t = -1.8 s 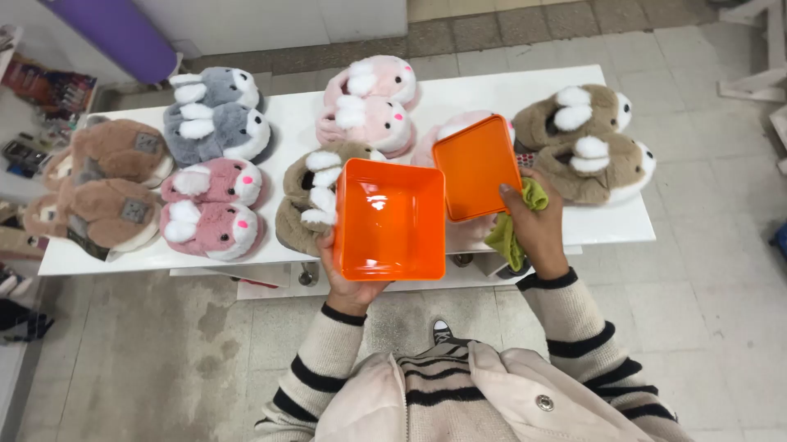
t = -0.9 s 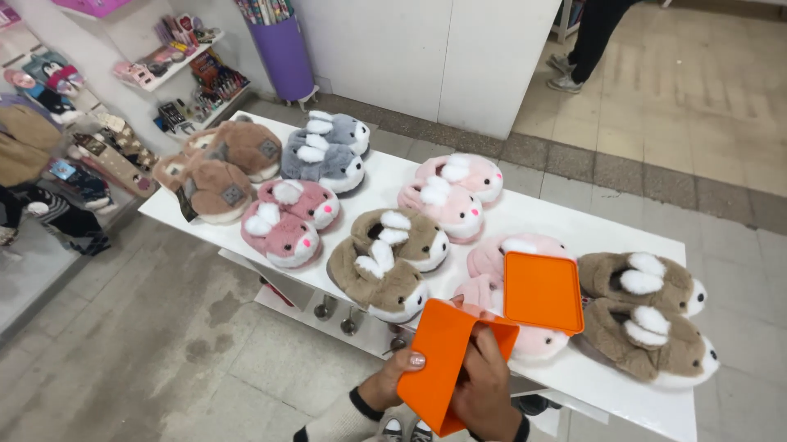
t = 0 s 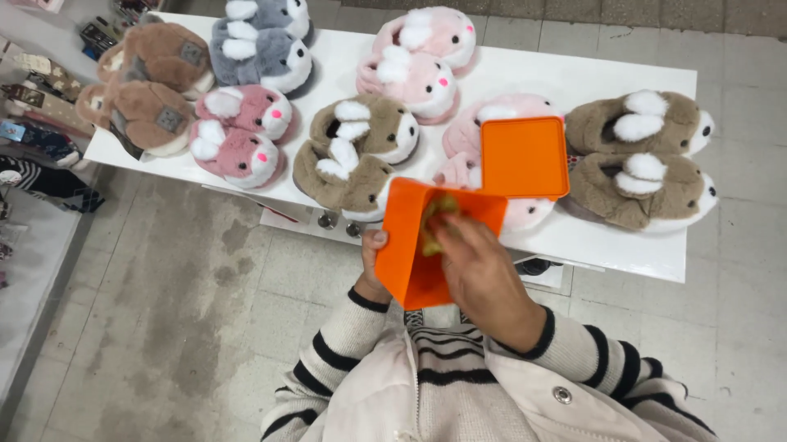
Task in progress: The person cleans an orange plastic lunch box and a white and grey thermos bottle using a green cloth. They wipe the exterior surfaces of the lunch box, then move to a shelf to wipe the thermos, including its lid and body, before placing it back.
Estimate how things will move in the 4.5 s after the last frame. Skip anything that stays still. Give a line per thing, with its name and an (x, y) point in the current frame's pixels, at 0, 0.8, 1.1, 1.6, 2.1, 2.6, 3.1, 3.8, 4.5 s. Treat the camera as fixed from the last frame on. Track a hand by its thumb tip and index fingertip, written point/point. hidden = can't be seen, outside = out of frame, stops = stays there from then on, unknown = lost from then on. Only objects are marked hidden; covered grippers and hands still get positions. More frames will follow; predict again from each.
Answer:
orange plastic lunch box base: (435, 241) (475, 214) (467, 238) (471, 265) (448, 241) (469, 263) (445, 237) (456, 242) (437, 267)
green cleaning cloth: (437, 223) (515, 245) (496, 268) (479, 323) (484, 257) (502, 316) (486, 273) (476, 277) (499, 266)
left hand: (382, 238)/(436, 191) (409, 226)/(418, 194) (469, 271)/(440, 271) (427, 250)/(403, 266) (490, 300)/(459, 283) (430, 254)/(405, 272) (475, 284)/(446, 284) (470, 296)/(448, 281) (431, 307)/(412, 295)
right hand: (444, 266)/(430, 247) (479, 274)/(515, 261) (464, 278)/(503, 270) (469, 328)/(500, 296) (459, 260)/(494, 259) (500, 323)/(509, 290) (467, 276)/(495, 265) (458, 277)/(490, 273) (475, 281)/(502, 274)

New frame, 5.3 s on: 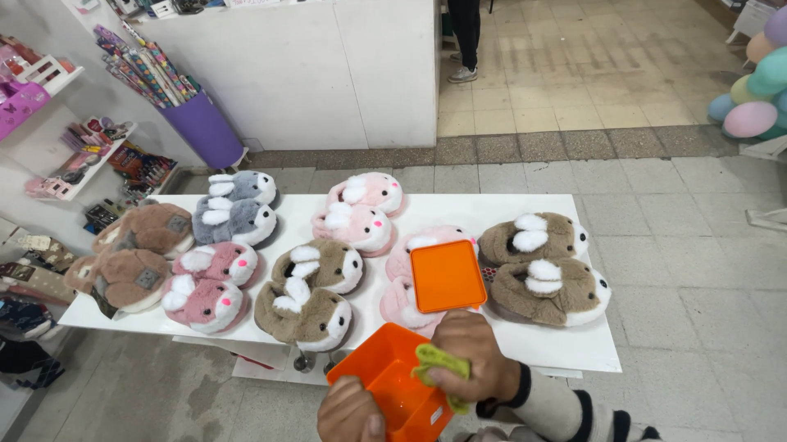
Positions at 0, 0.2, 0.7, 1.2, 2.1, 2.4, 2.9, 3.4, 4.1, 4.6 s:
orange plastic lunch box base: (393, 383) (391, 375) (407, 405) (393, 373) (414, 404) (399, 354) (396, 374) (404, 355) (401, 336) (404, 340)
green cleaning cloth: (443, 367) (424, 386) (448, 386) (421, 390) (462, 375) (428, 374) (442, 376) (479, 342) (466, 323) (480, 323)
left hand: (384, 407)/(381, 412) (389, 396)/(380, 413) (338, 404)/(354, 431) (406, 413)/(392, 417) (322, 397)/(353, 423) (413, 382)/(402, 387) (375, 392)/(369, 405) (409, 415)/(341, 317) (410, 397)/(366, 322) (409, 401)/(366, 322)
right hand: (424, 388)/(444, 377) (414, 396)/(433, 385) (454, 398)/(447, 394) (408, 398)/(428, 385) (464, 383)/(456, 380) (413, 383)/(437, 376) (426, 383)/(450, 377) (467, 351)/(474, 355) (453, 324)/(460, 312) (475, 324)/(469, 309)

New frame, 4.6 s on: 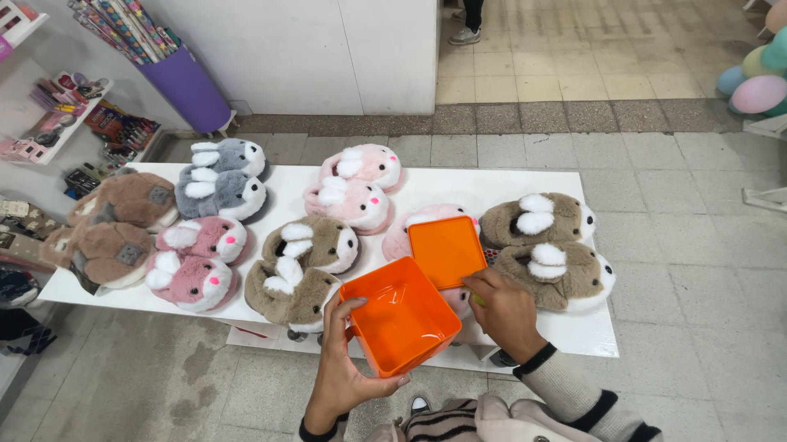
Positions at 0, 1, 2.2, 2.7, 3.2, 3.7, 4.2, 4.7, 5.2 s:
orange plastic lunch box base: (400, 317) (399, 314) (407, 306) (414, 317) (411, 316) (424, 344) (430, 346) (418, 317) (416, 310)
orange lunch box lid with cartoon print: (448, 252) (414, 323) (418, 309) (435, 322) (440, 321) (445, 347) (443, 349) (441, 320) (448, 319)
green cleaning cloth: (476, 298) (470, 331) (480, 324) (463, 346) (463, 351) (458, 367) (457, 367) (462, 347) (465, 338)
left hand: (404, 377)/(361, 298) (425, 366)/(356, 292) (431, 359)/(356, 280) (445, 367)/(403, 285) (430, 366)/(388, 280) (426, 404)/(409, 288) (439, 405)/(413, 291) (453, 374)/(411, 296) (447, 368)/(431, 309)
right hand: (472, 300)/(466, 284) (444, 316)/(447, 281) (462, 291)/(453, 285) (429, 361)/(442, 274) (454, 389)/(440, 273) (463, 405)/(426, 298) (456, 400)/(424, 301) (446, 390)/(445, 273) (439, 365)/(459, 260)

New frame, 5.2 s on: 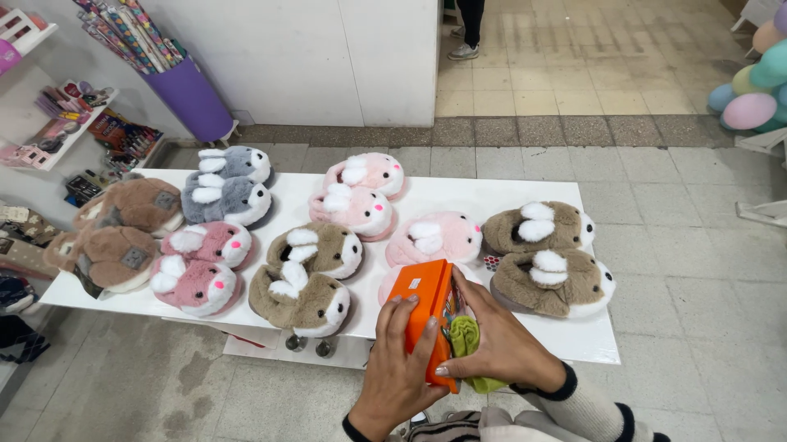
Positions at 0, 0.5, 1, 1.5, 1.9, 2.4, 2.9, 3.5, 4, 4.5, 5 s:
orange plastic lunch box base: (418, 319) (425, 312) (422, 314) (414, 340) (416, 358) (415, 358) (414, 359) (439, 319) (420, 316) (415, 321) (425, 307)
orange lunch box lid with cartoon print: (450, 325) (453, 317) (450, 318) (453, 336) (448, 356) (447, 356) (443, 356) (443, 329) (423, 324) (419, 331) (434, 317)
green cleaning cloth: (467, 346) (463, 341) (461, 349) (478, 359) (472, 370) (469, 376) (473, 366) (502, 344) (504, 347) (500, 356) (501, 304)
left hand: (449, 377)/(433, 317) (441, 394)/(413, 308) (426, 357)/(401, 298) (410, 382)/(378, 282) (392, 349)/(407, 304) (387, 339)/(411, 308) (381, 344)/(423, 329) (400, 361)/(401, 306) (376, 344)/(368, 293) (367, 328)/(366, 290) (422, 348)/(393, 302)
right hand: (441, 374)/(459, 269) (437, 373)/(457, 267) (444, 382)/(446, 277) (468, 401)/(450, 283) (461, 407)/(437, 306) (458, 418)/(437, 306) (468, 424)/(430, 307) (488, 312)/(467, 275) (489, 316)/(457, 285) (481, 350)/(462, 304) (499, 282)/(513, 277)

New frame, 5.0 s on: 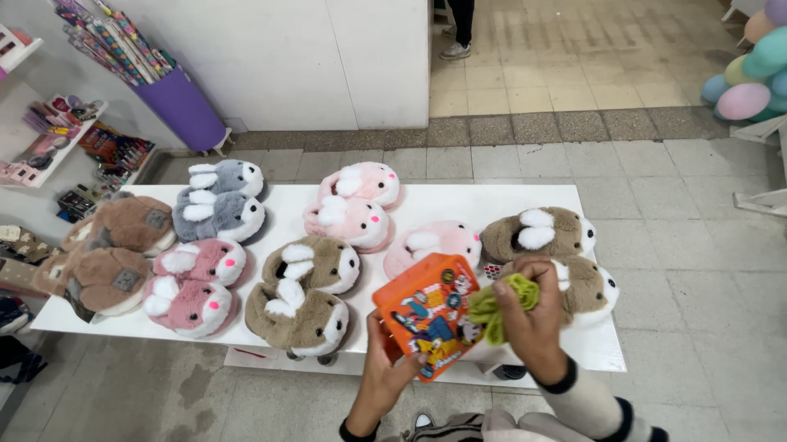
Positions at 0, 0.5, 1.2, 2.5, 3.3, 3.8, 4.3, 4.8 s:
orange plastic lunch box base: (424, 312) (417, 311) (420, 343) (425, 345) (445, 368) (432, 364) (416, 364) (435, 363)
orange lunch box lid with cartoon print: (433, 322) (428, 320) (445, 349) (416, 353) (436, 380) stops
green cleaning cloth: (500, 307) (452, 310) (431, 314) (437, 299) (461, 318) (447, 323) (436, 361) (444, 317)
left hand: (421, 353)/(391, 306) (424, 360)/(384, 306) (443, 378)/(415, 322) (439, 379)/(429, 332) (453, 398)/(449, 348) (452, 393)/(415, 335) (426, 398)/(404, 310) (450, 385)/(430, 332)
right hand: (498, 285)/(512, 279) (449, 321)/(455, 308) (433, 339)/(428, 316) (441, 308)/(432, 293) (461, 323)/(459, 322) (459, 353)/(438, 335) (488, 383)/(443, 380) (441, 346)/(428, 313)

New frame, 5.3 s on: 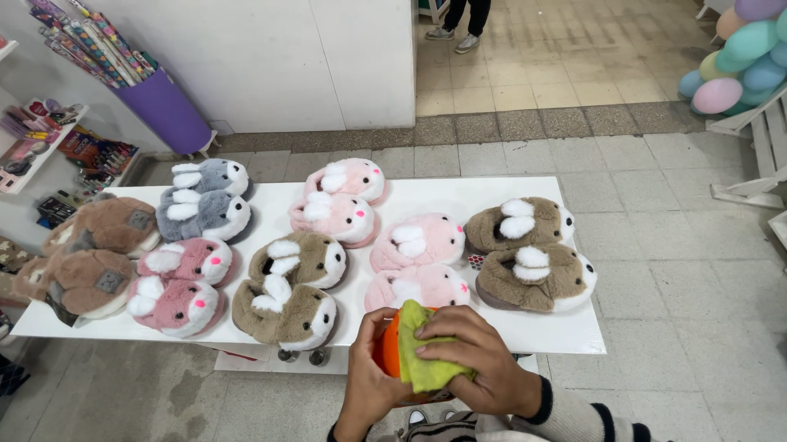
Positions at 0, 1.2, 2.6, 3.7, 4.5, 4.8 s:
orange plastic lunch box base: (408, 351) (394, 319) (412, 325) (391, 308) (423, 328) (436, 327)
orange lunch box lid with cartoon print: (424, 374) (397, 321) (419, 331) (392, 308) (433, 354) (439, 353)
green cleaning cloth: (428, 350) (426, 328) (445, 287) (450, 296) (486, 288) (483, 299)
left hand: (430, 375)/(399, 314) (365, 323)/(358, 308) (397, 345)/(376, 310) (357, 316)/(367, 295) (421, 386)/(398, 319) (408, 390)/(369, 297)
right hand: (444, 369)/(422, 348) (430, 363)/(410, 343) (440, 320)/(433, 297) (454, 319)/(446, 293) (485, 320)/(481, 269) (463, 339)/(479, 286)

